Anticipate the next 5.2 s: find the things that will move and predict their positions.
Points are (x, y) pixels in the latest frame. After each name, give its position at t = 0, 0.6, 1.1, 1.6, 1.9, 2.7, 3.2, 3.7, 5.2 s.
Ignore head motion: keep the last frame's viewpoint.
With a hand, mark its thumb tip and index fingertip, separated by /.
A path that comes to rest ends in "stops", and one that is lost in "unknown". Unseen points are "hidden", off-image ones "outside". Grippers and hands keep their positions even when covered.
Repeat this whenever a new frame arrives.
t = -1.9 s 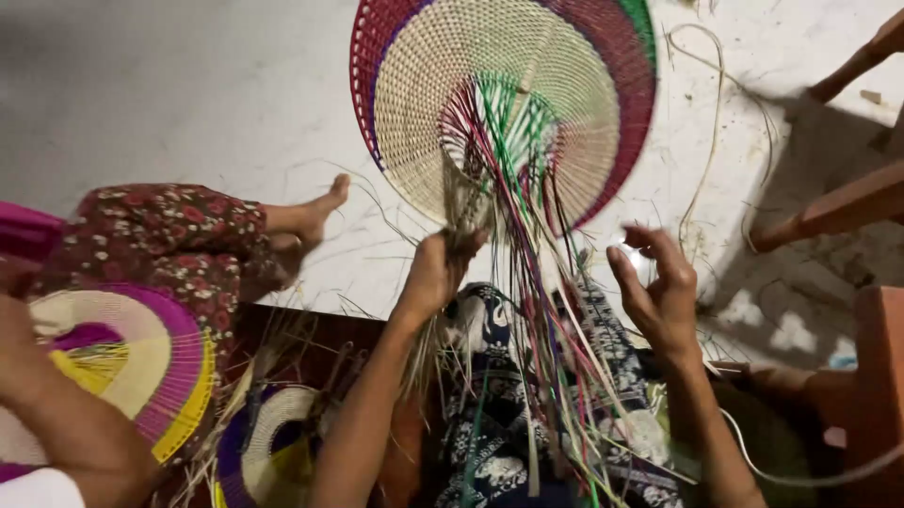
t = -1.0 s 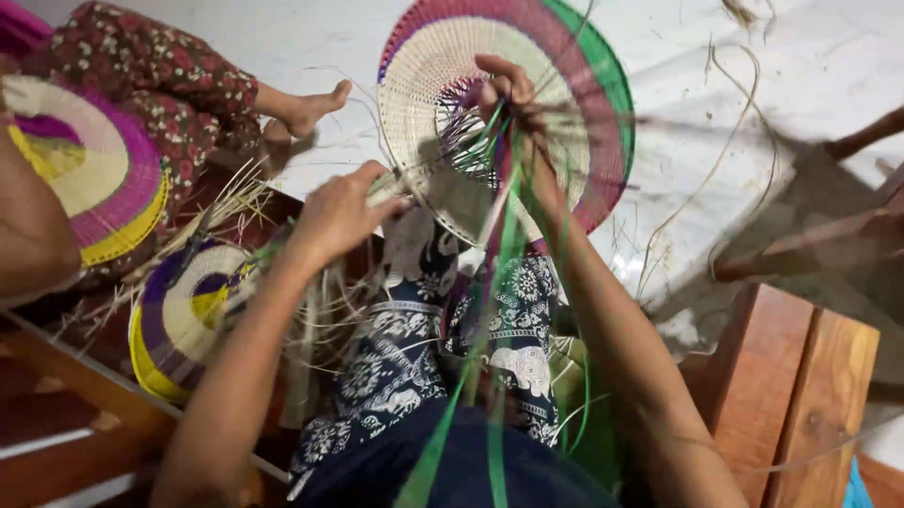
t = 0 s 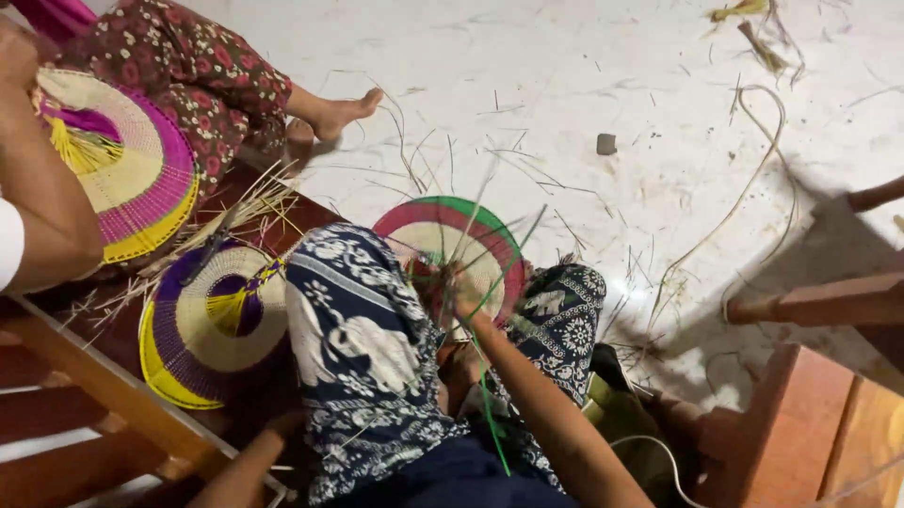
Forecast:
round woven straw fan with green and maroon bands and loose strands: (449, 265) (448, 264) (448, 262) (448, 262) (451, 266) (445, 251) (441, 251) (442, 248) (442, 256)
left hand: (283, 357)/(269, 349) (321, 233)/(306, 249) (424, 294)/(432, 294) (461, 329)/(461, 334) (451, 364)/(453, 354) (442, 297)/(433, 243) (432, 316)/(427, 247) (481, 257)/(476, 255) (448, 288)/(443, 239)
right hand: (447, 269)/(443, 263) (429, 265)/(440, 275) (448, 250)/(446, 251) (434, 286)/(441, 273) (496, 298)/(515, 289) (470, 234)/(471, 245) (512, 199)/(496, 224) (441, 218)/(452, 207) (431, 203)/(436, 208)

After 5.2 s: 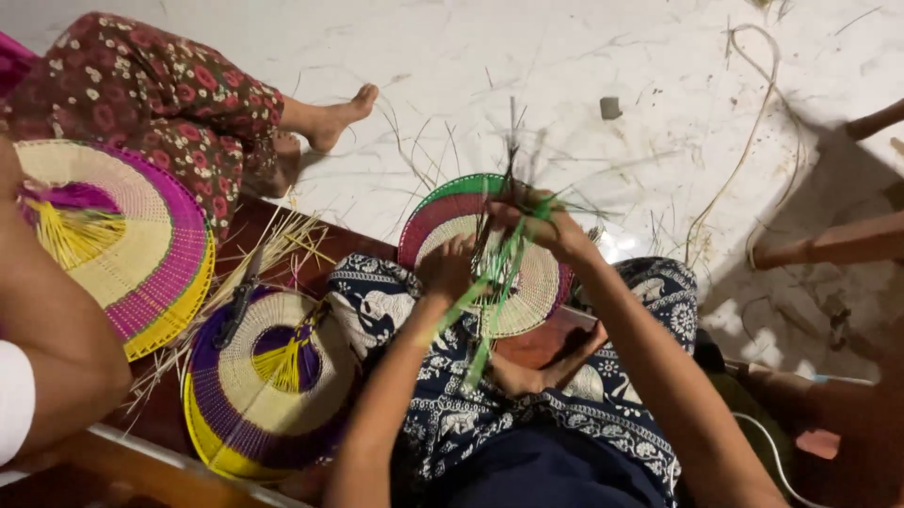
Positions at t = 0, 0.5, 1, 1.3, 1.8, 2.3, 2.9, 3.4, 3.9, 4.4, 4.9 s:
round woven straw fan with green and maroon bands and loose strands: (487, 255) (482, 254) (490, 261) (485, 266) (483, 274) (491, 254) (484, 239) stops
left hand: (491, 285)/(473, 234) (460, 248)/(454, 258) (430, 224)/(431, 234) (383, 216)/(387, 220) (345, 211)/(349, 216) (309, 116)/(307, 133) (362, 149)/(350, 132) (515, 277)/(514, 275) (484, 319)/(463, 267) (484, 316)/(471, 273) (483, 314)/(472, 268)
right hand: (488, 209)/(490, 212) (484, 290)/(495, 239) (550, 241)/(556, 235) (583, 233)/(588, 245) (617, 231)/(617, 248) (710, 187)/(732, 221) (526, 251)/(517, 234) (420, 342)/(424, 333) (458, 287)/(450, 270) (475, 216)/(474, 218) (480, 237)/(474, 225)

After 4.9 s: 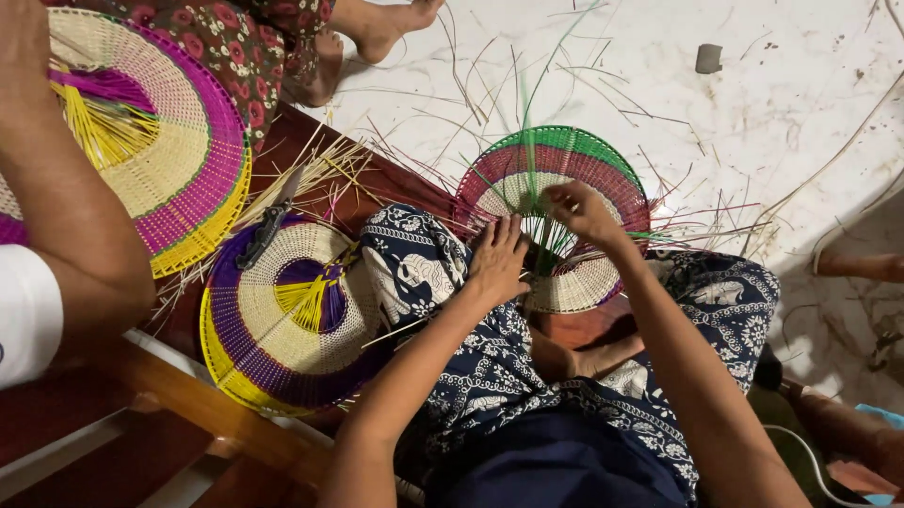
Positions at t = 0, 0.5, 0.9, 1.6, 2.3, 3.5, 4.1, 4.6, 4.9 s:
left hand: (528, 290)/(525, 238) (530, 290)/(525, 242) (549, 264)/(533, 226) (550, 189)/(545, 195) (535, 212)/(537, 202) (538, 210)/(543, 203) (526, 213)/(536, 208) (533, 210)/(536, 207) (537, 220)/(546, 207)
right hand: (546, 209)/(540, 193) (545, 196)/(548, 204) (604, 145)/(595, 160) (559, 214)/(560, 208) (540, 221)/(539, 215) (530, 228)/(535, 223) (579, 212)/(579, 226) (586, 314)/(574, 319) (550, 411)/(541, 404)

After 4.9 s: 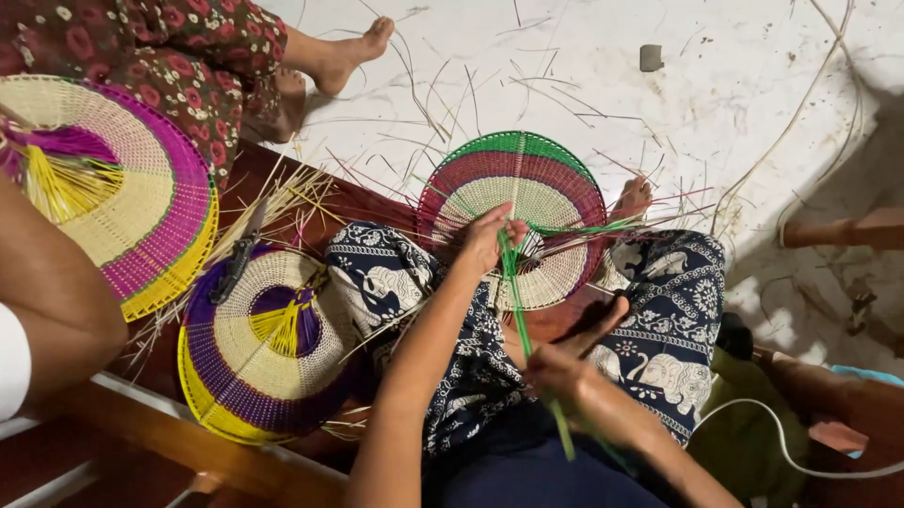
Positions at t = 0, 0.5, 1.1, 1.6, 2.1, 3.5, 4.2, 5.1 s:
left hand: (506, 219)/(513, 206) (510, 257)/(526, 253) (514, 272)/(519, 259) (512, 258)/(509, 251) (492, 250)/(494, 236) (504, 253)/(522, 247) stops
right hand: (529, 395)/(519, 389) (534, 250)/(527, 245) (484, 227)/(480, 223) (496, 222)/(498, 224) (506, 254)/(507, 257) (530, 239)/(540, 231) (535, 242)/(544, 237) (536, 226)/(545, 224)

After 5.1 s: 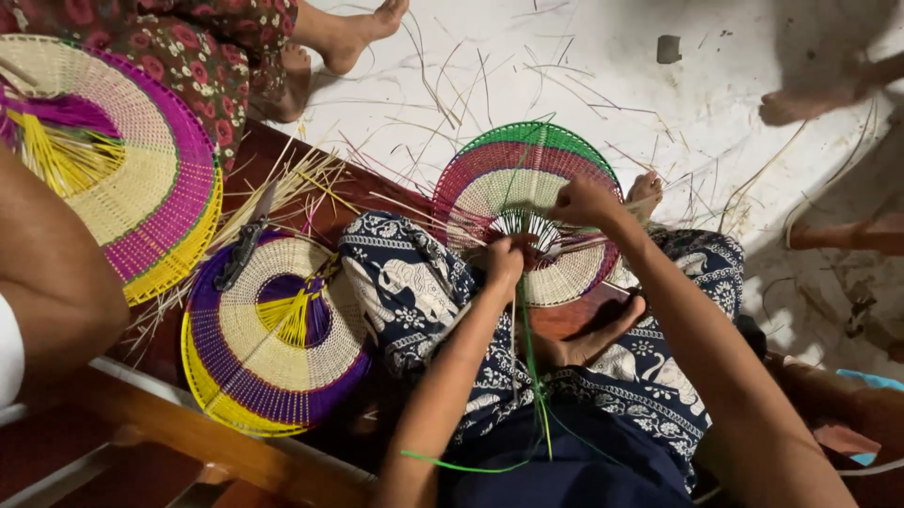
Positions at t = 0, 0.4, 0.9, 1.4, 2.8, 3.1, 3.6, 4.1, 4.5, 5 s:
left hand: (518, 247)/(537, 239) (508, 240)/(527, 236) (515, 246)/(533, 237) (519, 247)/(537, 237) (541, 241)/(540, 239) (544, 238)/(541, 237) (544, 229)/(544, 231) (516, 239)/(523, 236) (511, 241)/(518, 238) (507, 249)/(514, 244)
right hand: (551, 218)/(559, 216) (576, 221)/(572, 207) (583, 261)/(580, 249) (550, 239)/(550, 233) (551, 250)/(554, 249) (559, 245)/(561, 243) (545, 250)/(551, 247) (552, 241)/(553, 238) (562, 228)/(563, 235) (584, 226)/(584, 231)

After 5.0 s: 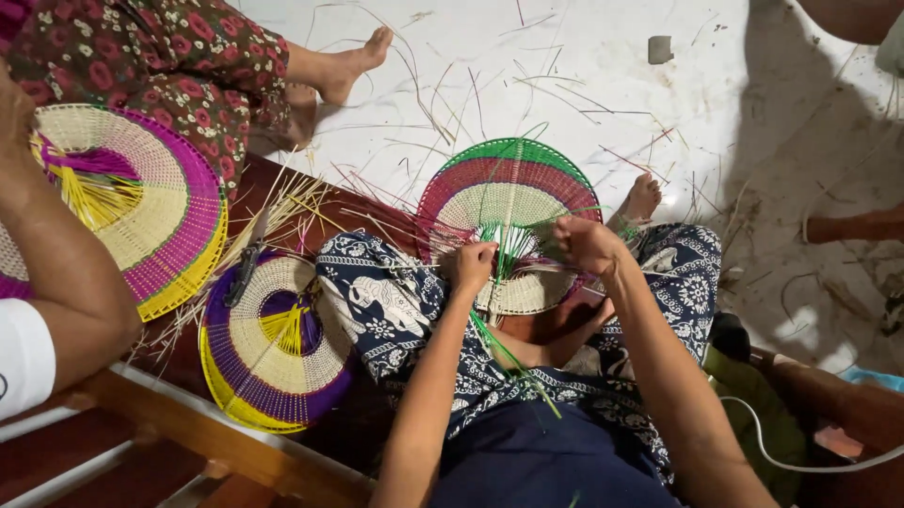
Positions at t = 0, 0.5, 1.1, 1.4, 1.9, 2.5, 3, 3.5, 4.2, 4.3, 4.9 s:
left hand: (491, 248)/(498, 243) (497, 248)/(503, 245) (501, 244)/(506, 244) (516, 273)/(531, 269) (510, 260)/(513, 245) (509, 227)/(517, 211) (501, 239)/(520, 229) (499, 238)/(521, 227) (516, 238)/(530, 236) (531, 234)/(536, 248) (525, 235)/(524, 250)
right hand: (557, 220)/(558, 226) (592, 189)/(592, 201) (556, 216)/(550, 220) (506, 226)/(499, 240) (522, 258)/(519, 275) (513, 295)/(511, 307) (550, 228)/(553, 226) (547, 232)/(551, 225) (538, 229)/(549, 230) (529, 239)/(540, 241) (577, 395)/(502, 385)

